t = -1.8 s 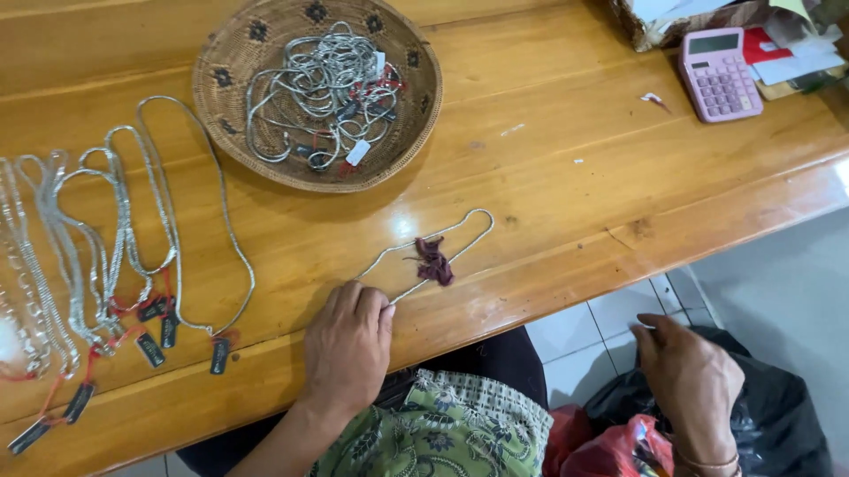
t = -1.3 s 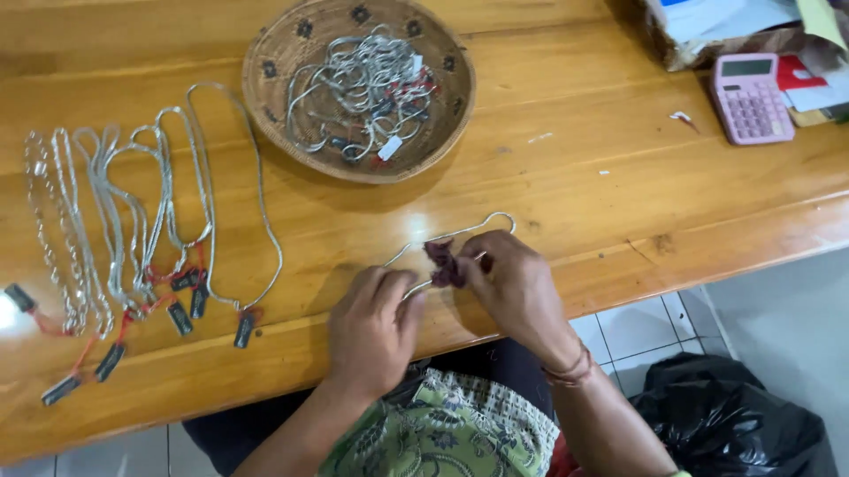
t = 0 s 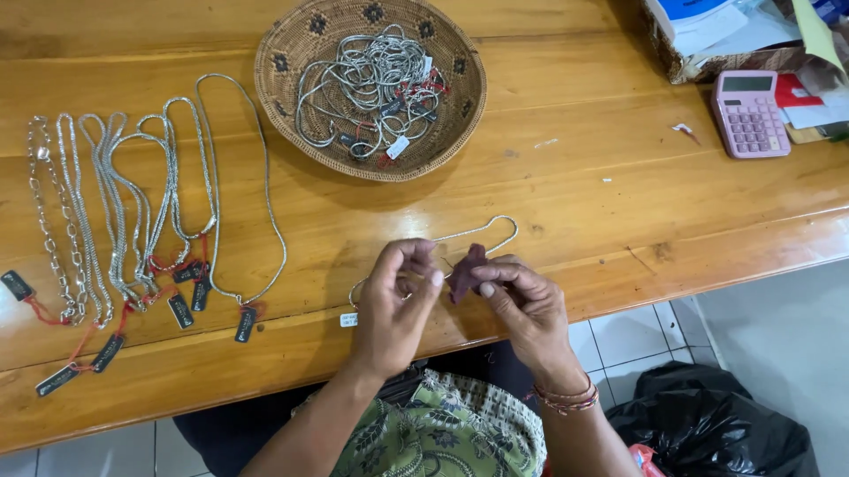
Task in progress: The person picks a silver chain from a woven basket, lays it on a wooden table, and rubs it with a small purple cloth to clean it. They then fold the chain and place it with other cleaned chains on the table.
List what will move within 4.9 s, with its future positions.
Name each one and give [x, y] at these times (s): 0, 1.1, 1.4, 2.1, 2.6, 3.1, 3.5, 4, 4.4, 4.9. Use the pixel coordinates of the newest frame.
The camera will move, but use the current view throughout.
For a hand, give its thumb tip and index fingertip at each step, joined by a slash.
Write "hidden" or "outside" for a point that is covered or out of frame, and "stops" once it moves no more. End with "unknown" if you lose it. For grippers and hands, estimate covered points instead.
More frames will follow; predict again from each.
small purple cloth: [467, 272] [487, 278] [495, 273] [529, 298] [510, 295] [486, 298] [522, 257] [431, 280] [412, 295] [408, 298]
left hand: [441, 276]/[434, 247] [458, 311]/[455, 293] [451, 306]/[454, 310] [497, 310]/[502, 282] [483, 311]/[495, 292] [478, 312]/[477, 306] [418, 305]/[410, 301] [403, 306]/[400, 308] stops
right hand: [477, 285]/[470, 278] [497, 276]/[493, 275] [507, 271]/[508, 270] [540, 298]/[536, 301] [536, 294]/[506, 268] [492, 309]/[494, 296] [517, 264]/[519, 257] [444, 281]/[435, 280] [434, 293]/[427, 287] [429, 292]/[422, 291]

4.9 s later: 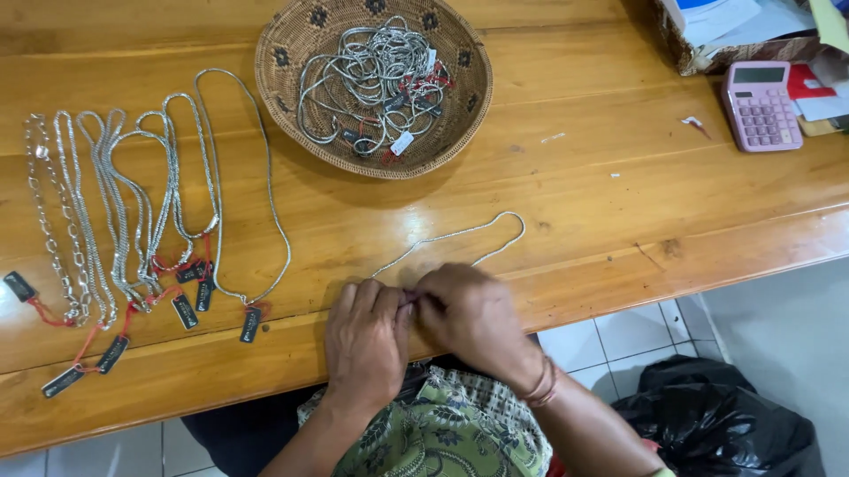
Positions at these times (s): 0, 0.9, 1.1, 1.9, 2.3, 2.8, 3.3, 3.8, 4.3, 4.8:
small purple cloth: [413, 297] [521, 238] [445, 321] [521, 199] [456, 214] [469, 219] [460, 226] [403, 276] [427, 235] [405, 269]
silver chain with white tag: [439, 260] [447, 263] [452, 262] [471, 249] [459, 251] [454, 251] [453, 252] [473, 244] [461, 247] [463, 245]
left hand: [407, 306]/[402, 308] [408, 304]/[405, 312] [418, 298]/[417, 298] [397, 288]/[393, 288] [398, 282]/[383, 294] [393, 284]/[384, 294] [394, 286]/[385, 293] [391, 280]/[392, 285] [399, 276]/[398, 281] [406, 281]/[405, 290]
right hand: [434, 291]/[427, 290] [521, 249]/[525, 246] [447, 324]/[444, 314] [529, 205]/[528, 204] [461, 222]/[459, 215] [471, 228]/[470, 223] [461, 235]/[461, 228] [407, 276]/[401, 273] [432, 243]/[426, 236] [413, 280]/[405, 268]

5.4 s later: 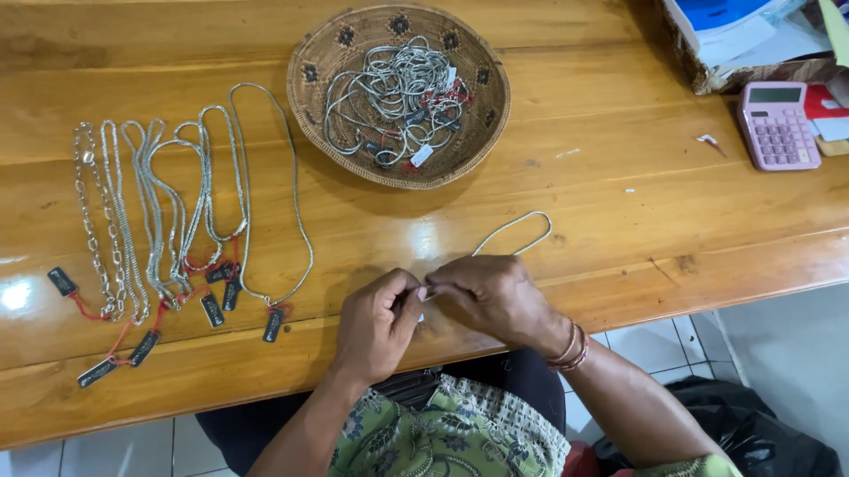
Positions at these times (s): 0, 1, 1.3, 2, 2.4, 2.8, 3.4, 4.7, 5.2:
small purple cloth: [432, 286] [446, 277] [435, 266] hidden hidden hidden [461, 301] hidden hidden
silver chain with white tag: [490, 252] [494, 253] [483, 255] [485, 261] [486, 261] [460, 282] [471, 281] [459, 305] [471, 287]
left hand: [423, 289]/[420, 303] [416, 284]/[418, 296] [423, 288]/[428, 299] [430, 289]/[431, 305] [426, 288]/[428, 303] [418, 295]/[423, 303] [439, 308]/[433, 311] [436, 324]/[420, 344] [436, 327]/[416, 348]
right hand: [436, 285]/[432, 283] [450, 276]/[442, 273] [443, 284]/[428, 266] [436, 289]/[430, 283] [437, 291]/[429, 285] [455, 290]/[448, 284] [465, 310]/[451, 295] [467, 316]/[457, 299] [443, 335]/[427, 324]

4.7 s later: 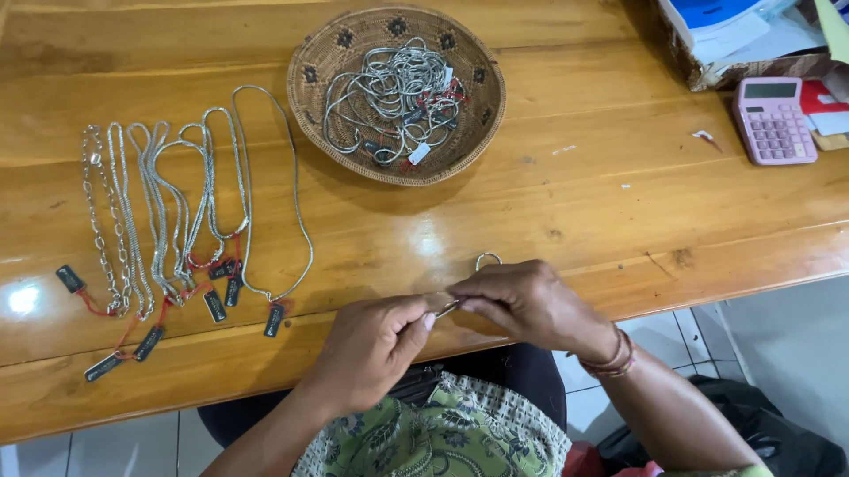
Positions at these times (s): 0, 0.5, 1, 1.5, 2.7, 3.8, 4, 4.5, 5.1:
small purple cloth: hidden hidden [469, 247] [442, 260] [444, 288] [494, 258] [436, 308] [442, 327] [467, 336]
silver chain with white tag: [454, 298] [465, 280] [449, 296] [439, 299] [431, 300] [445, 291] [450, 278] [443, 308] [442, 310]
left hand: [431, 317]/[417, 337] [431, 319]/[412, 340] [421, 291]/[419, 305] [442, 279]/[437, 286] [426, 285]/[432, 293] [422, 289]/[432, 298] [435, 301]/[444, 303] [426, 320]/[411, 342] [424, 311]/[407, 331]
right hand: [461, 308]/[452, 293] [438, 327]/[423, 317] [472, 264]/[459, 254] [448, 275]/[451, 245] [459, 279]/[455, 287] [487, 259]/[487, 262] [459, 294]/[434, 277] [459, 318]/[451, 322] [460, 316]/[462, 342]

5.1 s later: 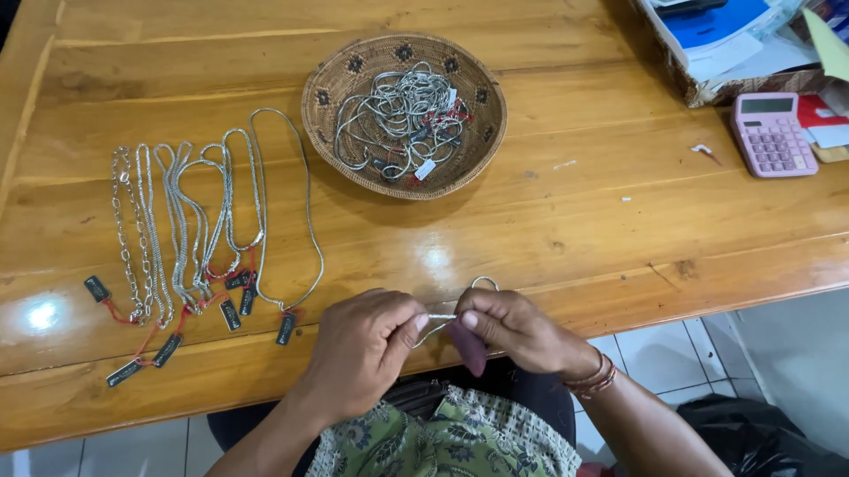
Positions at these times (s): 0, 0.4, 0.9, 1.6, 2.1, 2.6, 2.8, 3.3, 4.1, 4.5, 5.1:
small purple cloth: [468, 343] [464, 329] [505, 329] [520, 326] [487, 295] [484, 297] [478, 332] [473, 364] [466, 348] [465, 324] [454, 330]
silver chain with white tag: [444, 318] [433, 313] [475, 315] [476, 318] [456, 312] [480, 330] [479, 332] [476, 338] [448, 328] [461, 335] [444, 309]
left hand: [427, 319]/[411, 340] [419, 296]/[407, 322] [470, 296]/[461, 315] [454, 319]/[457, 318] [444, 298]/[441, 315] [476, 289]/[474, 308] [487, 313]/[484, 339] [485, 331]/[474, 340] [447, 313]/[447, 333] [465, 314]/[453, 326] [450, 302]/[456, 328]
right hand: [462, 323]/[464, 349] [458, 305]/[455, 323] [497, 300]/[489, 322] [505, 297]/[499, 325] [505, 279]/[485, 271] [499, 314]/[490, 283] [479, 321]/[471, 307] [475, 335]/[460, 336] [462, 336]/[453, 347] [468, 318]/[443, 305] [450, 316]/[440, 313]

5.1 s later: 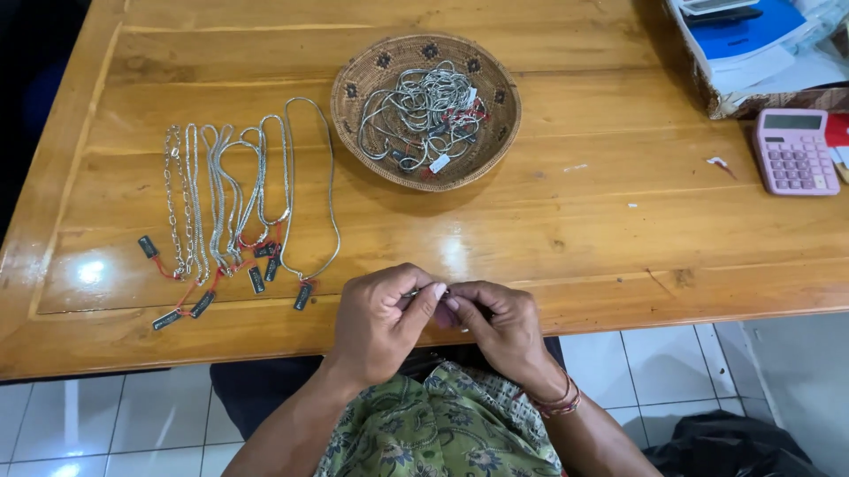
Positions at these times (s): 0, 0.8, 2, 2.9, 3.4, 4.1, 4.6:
small purple cloth: [447, 313] [451, 302] [453, 304] [435, 272] [428, 276] [453, 266] [438, 267]
left hand: [441, 286]/[444, 308] [410, 300]/[417, 290] [412, 303]/[399, 313] [421, 282]/[394, 306] [439, 300]/[421, 329] [423, 309]/[425, 326] [436, 286]/[428, 317]
right hand: [444, 300]/[436, 296] [452, 288]/[442, 291] [449, 290]/[443, 303] [444, 286]/[435, 271] [439, 284]/[431, 266] [465, 270]/[456, 258] [446, 272]/[439, 260]

